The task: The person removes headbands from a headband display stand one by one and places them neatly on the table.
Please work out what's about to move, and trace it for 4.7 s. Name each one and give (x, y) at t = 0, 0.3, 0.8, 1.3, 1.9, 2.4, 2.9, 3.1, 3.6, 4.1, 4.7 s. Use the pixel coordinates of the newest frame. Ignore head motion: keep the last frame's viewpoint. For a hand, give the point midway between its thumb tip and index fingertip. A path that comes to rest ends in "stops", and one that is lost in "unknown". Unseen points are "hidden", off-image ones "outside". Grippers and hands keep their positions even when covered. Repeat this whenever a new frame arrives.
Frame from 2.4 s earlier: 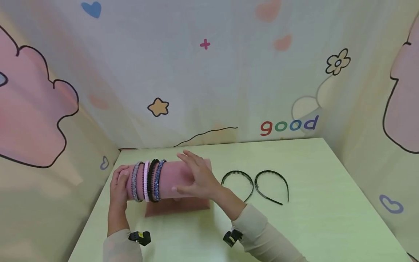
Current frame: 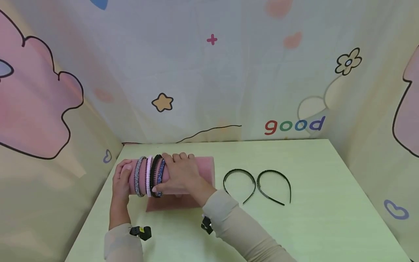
blue rhinestone headband: (160, 175) (161, 176) (168, 174) (175, 174) (179, 175) (184, 174) (189, 174) (189, 174) (196, 173) (205, 172) (213, 172)
right hand: (165, 167) (166, 169) (171, 168) (177, 168) (180, 169) (185, 169) (189, 169) (190, 169) (195, 169) (205, 165) (214, 162)

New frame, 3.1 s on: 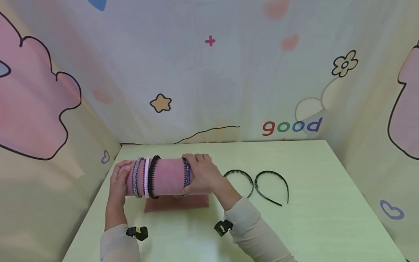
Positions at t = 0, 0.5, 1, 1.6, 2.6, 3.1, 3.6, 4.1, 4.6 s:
blue rhinestone headband: (187, 175) (194, 174) (203, 173) (211, 172) (221, 176) (237, 173) (260, 172) (275, 175) (290, 178)
right hand: (188, 170) (193, 170) (203, 166) (212, 163) (222, 168) (240, 162) (264, 160) (279, 163) (292, 168)

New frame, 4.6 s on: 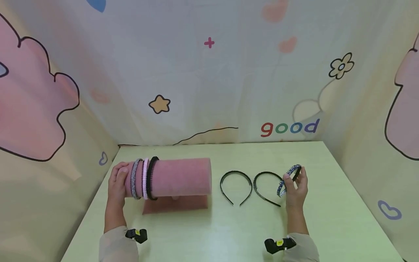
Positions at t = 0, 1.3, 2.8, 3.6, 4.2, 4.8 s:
blue rhinestone headband: (289, 179) (311, 180) (302, 184) (304, 188) stops
right hand: (291, 169) (309, 175) (297, 176) (297, 180) (275, 171) (237, 161)

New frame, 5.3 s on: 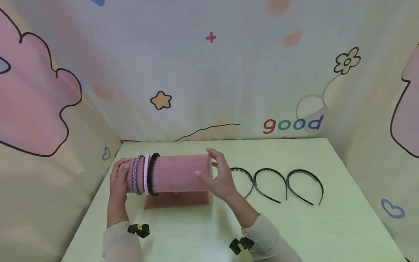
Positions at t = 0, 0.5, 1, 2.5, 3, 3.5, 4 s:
right hand: (206, 158) (197, 156) (183, 156) (165, 152) (157, 163) stops

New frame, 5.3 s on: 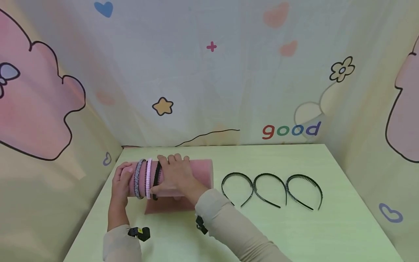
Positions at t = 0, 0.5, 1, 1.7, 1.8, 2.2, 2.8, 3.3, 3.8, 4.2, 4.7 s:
wide black toothed headband: (156, 179) (161, 179) (165, 179) (171, 179) (172, 179) (174, 178) (177, 178) (181, 177) (184, 176) stops
right hand: (161, 169) (165, 168) (168, 168) (175, 167) (176, 167) (177, 167) (179, 168) (182, 167) (185, 167) stops

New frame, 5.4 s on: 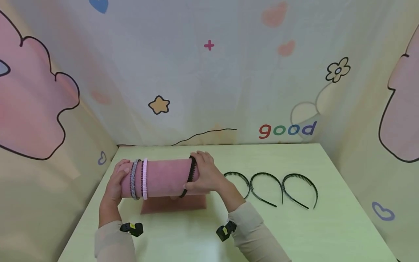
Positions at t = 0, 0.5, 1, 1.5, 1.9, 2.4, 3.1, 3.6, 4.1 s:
wide black toothed headband: (191, 175) (194, 176) (196, 176) (202, 175) (205, 175) (206, 175) (216, 177) (224, 179) (229, 187)
right hand: (192, 166) (195, 166) (196, 168) (201, 167) (205, 166) (205, 167) (217, 171) (229, 171) (235, 178)

